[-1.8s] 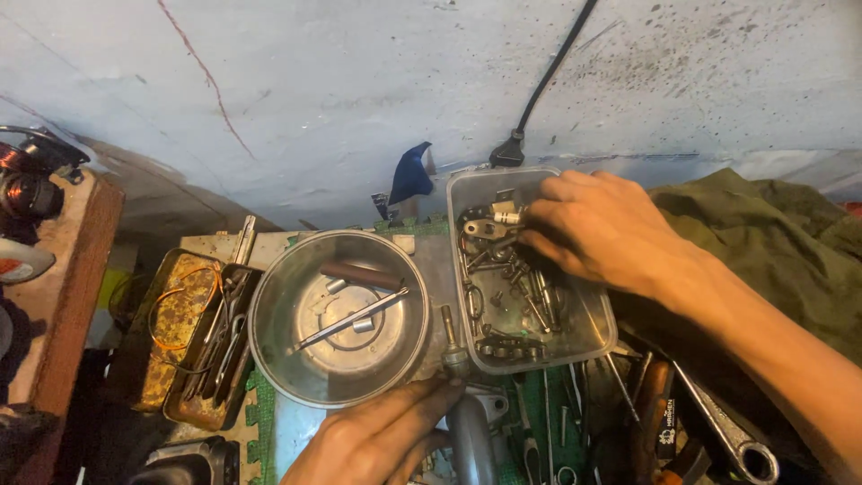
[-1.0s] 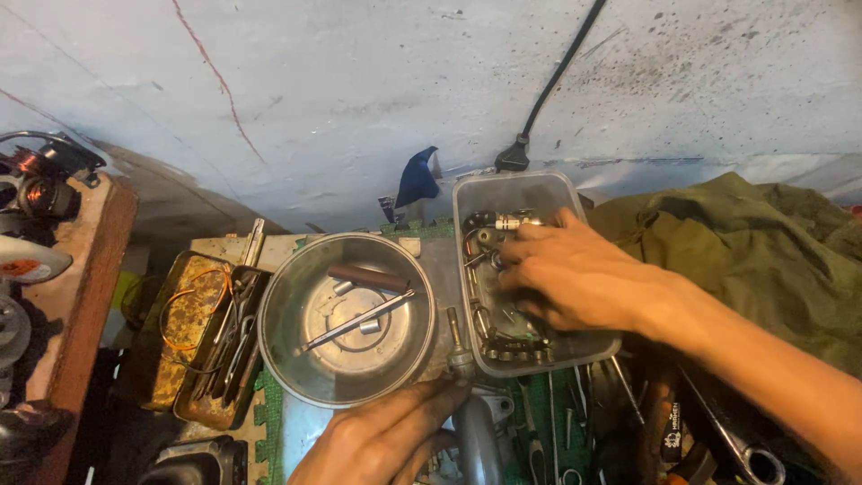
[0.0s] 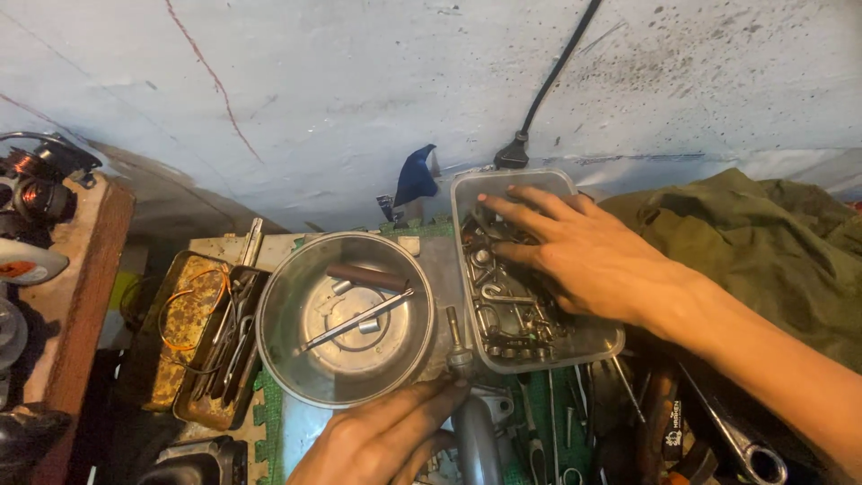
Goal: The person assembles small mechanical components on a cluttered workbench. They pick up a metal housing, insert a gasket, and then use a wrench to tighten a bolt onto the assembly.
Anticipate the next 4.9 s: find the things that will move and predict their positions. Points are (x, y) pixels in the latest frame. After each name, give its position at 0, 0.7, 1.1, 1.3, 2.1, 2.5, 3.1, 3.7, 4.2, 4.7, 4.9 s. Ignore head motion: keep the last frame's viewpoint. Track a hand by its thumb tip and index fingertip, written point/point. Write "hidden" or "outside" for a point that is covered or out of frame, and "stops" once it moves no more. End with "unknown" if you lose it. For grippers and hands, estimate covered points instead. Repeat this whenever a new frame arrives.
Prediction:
small steel bolt: hidden hidden hidden (534, 287) (520, 386) (503, 385) (502, 393) hidden hidden hidden hidden
left hand: (434, 448)/(460, 388) (434, 450)/(461, 389) (429, 451)/(460, 389) (432, 452)/(464, 391) (437, 441)/(460, 378) (436, 446)/(457, 378) (426, 447)/(450, 382) (415, 444)/(448, 381) (412, 442)/(447, 372) (452, 447)/(452, 382) (452, 458)/(454, 392)
right hand: (567, 302)/(493, 252) (553, 296)/(499, 268) (549, 272)/(526, 240) (549, 282)/(540, 265) (538, 409)/(544, 358) (520, 419)/(515, 384) (516, 414)/(515, 374) (507, 411)/(506, 351) (505, 402)/(513, 363) (506, 408)/(502, 378) (515, 426)/(514, 397)

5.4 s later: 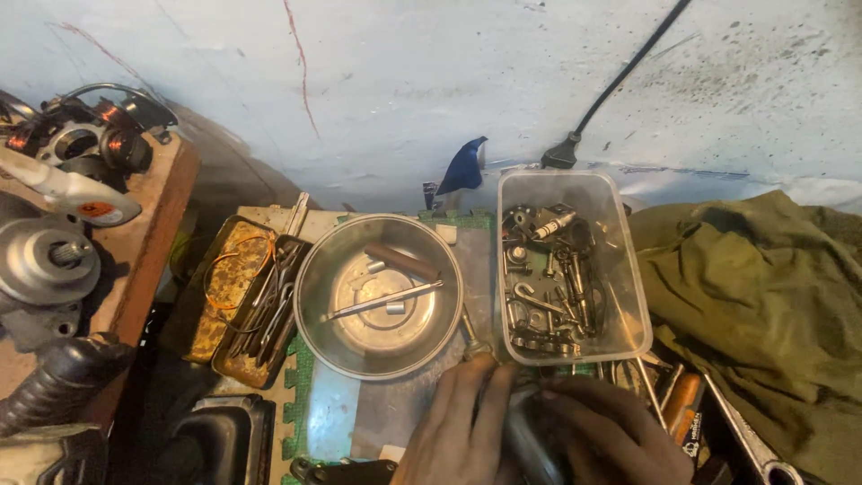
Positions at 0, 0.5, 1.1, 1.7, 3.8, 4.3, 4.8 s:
curved grey intake pipe: (528, 439) (527, 437) (519, 455) (515, 471) hidden (547, 450) (582, 456)
metal carburetor body: (485, 361) (483, 359) (495, 374) (500, 394) (495, 396) (499, 396) (516, 406)
left hand: (495, 449)/(505, 366) (494, 419)/(498, 366) (505, 425)/(503, 398) (516, 428)/(493, 411) (516, 458)/(493, 432) (506, 448)/(496, 397) (502, 419)/(502, 356)
right hand: (552, 426)/(551, 398) (560, 438)/(555, 403) (555, 456)/(557, 427) (544, 458)/(548, 428) unknown

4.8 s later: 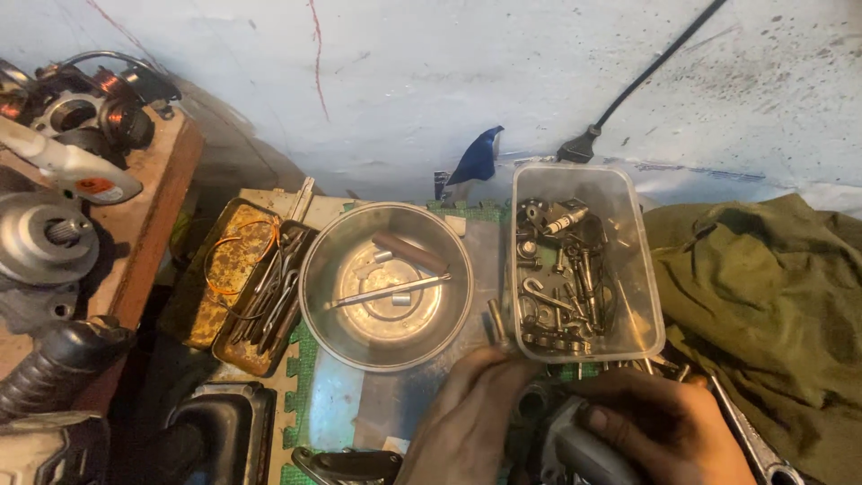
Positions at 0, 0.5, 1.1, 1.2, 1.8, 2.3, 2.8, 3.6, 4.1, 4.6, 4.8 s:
curved grey intake pipe: (587, 454) (579, 447) (562, 445) (554, 442) (533, 421) (535, 423) (535, 426) (530, 416) (531, 425) stops
metal carburetor body: (528, 403) (517, 384) (504, 364) (501, 360) (494, 399) (493, 401) (495, 401) (492, 391) (490, 397) (493, 409) (493, 409)
left hand: (513, 416)/(515, 351) (555, 436)/(563, 352) (520, 445)/(541, 387) (508, 435)/(530, 381) (511, 428)/(510, 358) (519, 432)/(509, 358) (518, 428)/(509, 356) (513, 422)/(498, 354) (507, 429)/(496, 358) (468, 423)/(463, 382) (465, 418)/(469, 380)
right hand: (594, 423)/(583, 393) (590, 415)/(586, 388) (580, 410)/(576, 377) (576, 412)/(571, 378) (567, 400)/(565, 351) (575, 391)/(562, 337) (574, 401)/(550, 360) (568, 393)/(548, 357) (568, 403)/(542, 360) (589, 422)/(537, 377) (590, 426)/(535, 377)

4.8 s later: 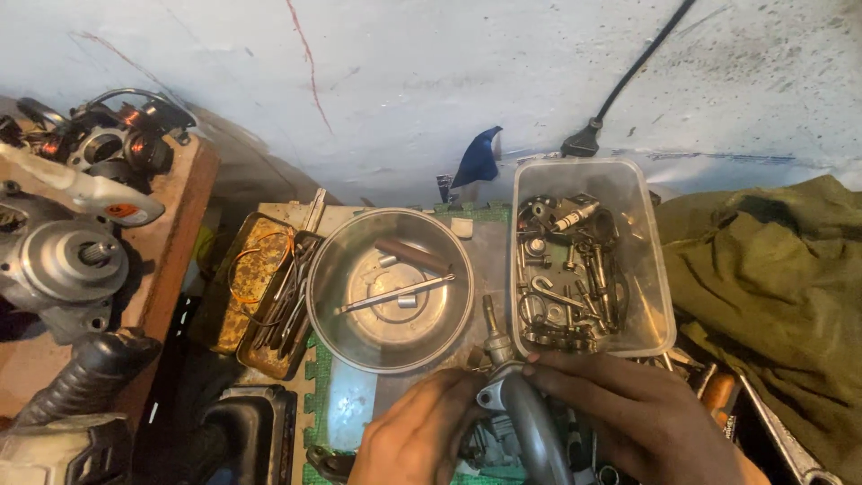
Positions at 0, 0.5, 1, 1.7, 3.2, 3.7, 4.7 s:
curved grey intake pipe: (533, 424) (531, 423) (534, 422) (542, 433) (558, 454) (556, 464) (542, 439)
metal carburetor body: (498, 407) (503, 392) (501, 401) (511, 419) (532, 464) (527, 469) (515, 442)
small steel bolt: hidden hidden hidden (560, 384) (571, 396) (569, 403) hidden
left hand: (471, 416)/(474, 379) (474, 425)/(491, 380) (489, 424)/(491, 379) (494, 429)/(503, 390) (524, 444)/(540, 381) (519, 456)/(533, 397) (512, 421)/(518, 346)
right hand: (598, 423)/(540, 374) (586, 417)/(539, 363) (618, 389)/(591, 343) (578, 398)/(557, 373) (581, 415)/(574, 378) (582, 423)/(577, 379) (561, 407)/(540, 363)

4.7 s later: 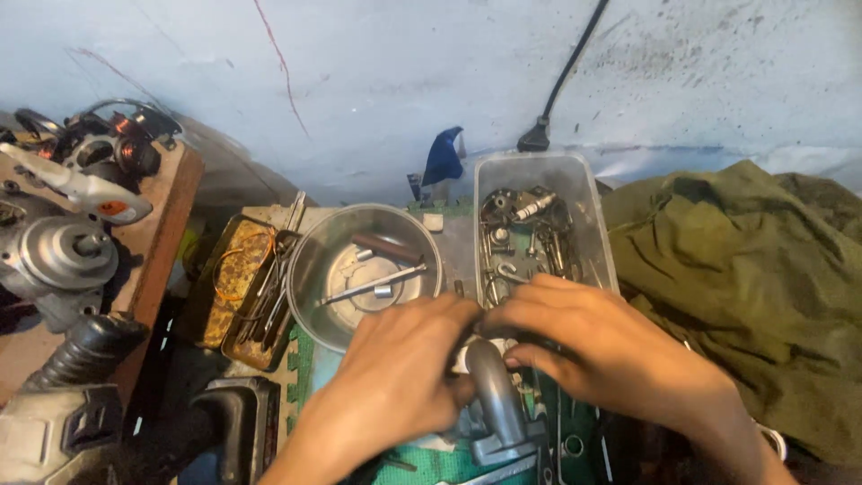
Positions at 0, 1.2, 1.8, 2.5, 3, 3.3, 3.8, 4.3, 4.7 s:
clear plastic parts box: (543, 237) (543, 237) (559, 242) (681, 265) (684, 251) stops
round steel bowl: (365, 276) (365, 276) (365, 276) (365, 276) (365, 276) (365, 276) (340, 278) (273, 329) (270, 329)
left hand: (469, 380)/(473, 314) (461, 387)/(475, 335) (473, 376)/(484, 327) (465, 381)/(478, 326) (461, 388)/(470, 333) (463, 388)/(469, 328) (468, 385)/(473, 326) (468, 382)/(467, 341) (451, 380)/(466, 322)
right hand: (512, 365)/(492, 327) (559, 323)/(559, 286) (613, 276)/(622, 233) (743, 305)/(766, 254) (664, 383)/(674, 344) (465, 270)/(455, 220) (416, 255)/(404, 213) (355, 288)/(339, 247) (543, 346)/(507, 309)

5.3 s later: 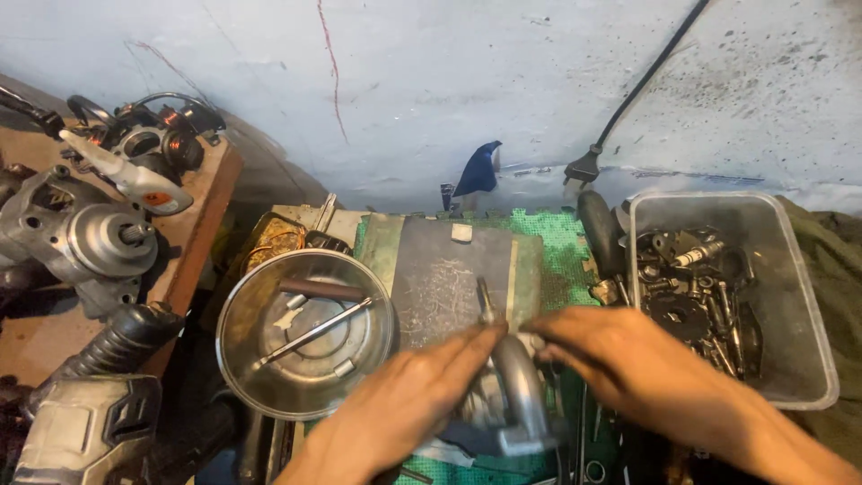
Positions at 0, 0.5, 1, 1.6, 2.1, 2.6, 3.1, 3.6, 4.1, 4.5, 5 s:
curved grey intake pipe: (520, 385) (487, 281) (488, 269) (489, 268) (490, 269) (489, 269) (486, 270) (488, 268) (488, 271) (490, 271) (492, 278)
metal carburetor body: (489, 391) (464, 291) (465, 270) stops
left hand: (444, 390)/(495, 324) (417, 296)/(468, 223) (468, 292)/(466, 221) (470, 271)/(469, 221) (471, 272)/(471, 222) (472, 271)/(467, 225) (473, 272)/(469, 225) (474, 271)/(470, 224) (473, 273)/(473, 224) stops
right hand: (548, 354)/(528, 328) (516, 256)/(506, 240) (533, 260)/(510, 231) (527, 248)/(515, 212) (516, 254)/(510, 230) (516, 246)/(501, 220) (514, 263)/(515, 226) (515, 251)/(501, 229) (521, 271)/(519, 232) (526, 249)/(509, 226) (518, 266)/(511, 240)

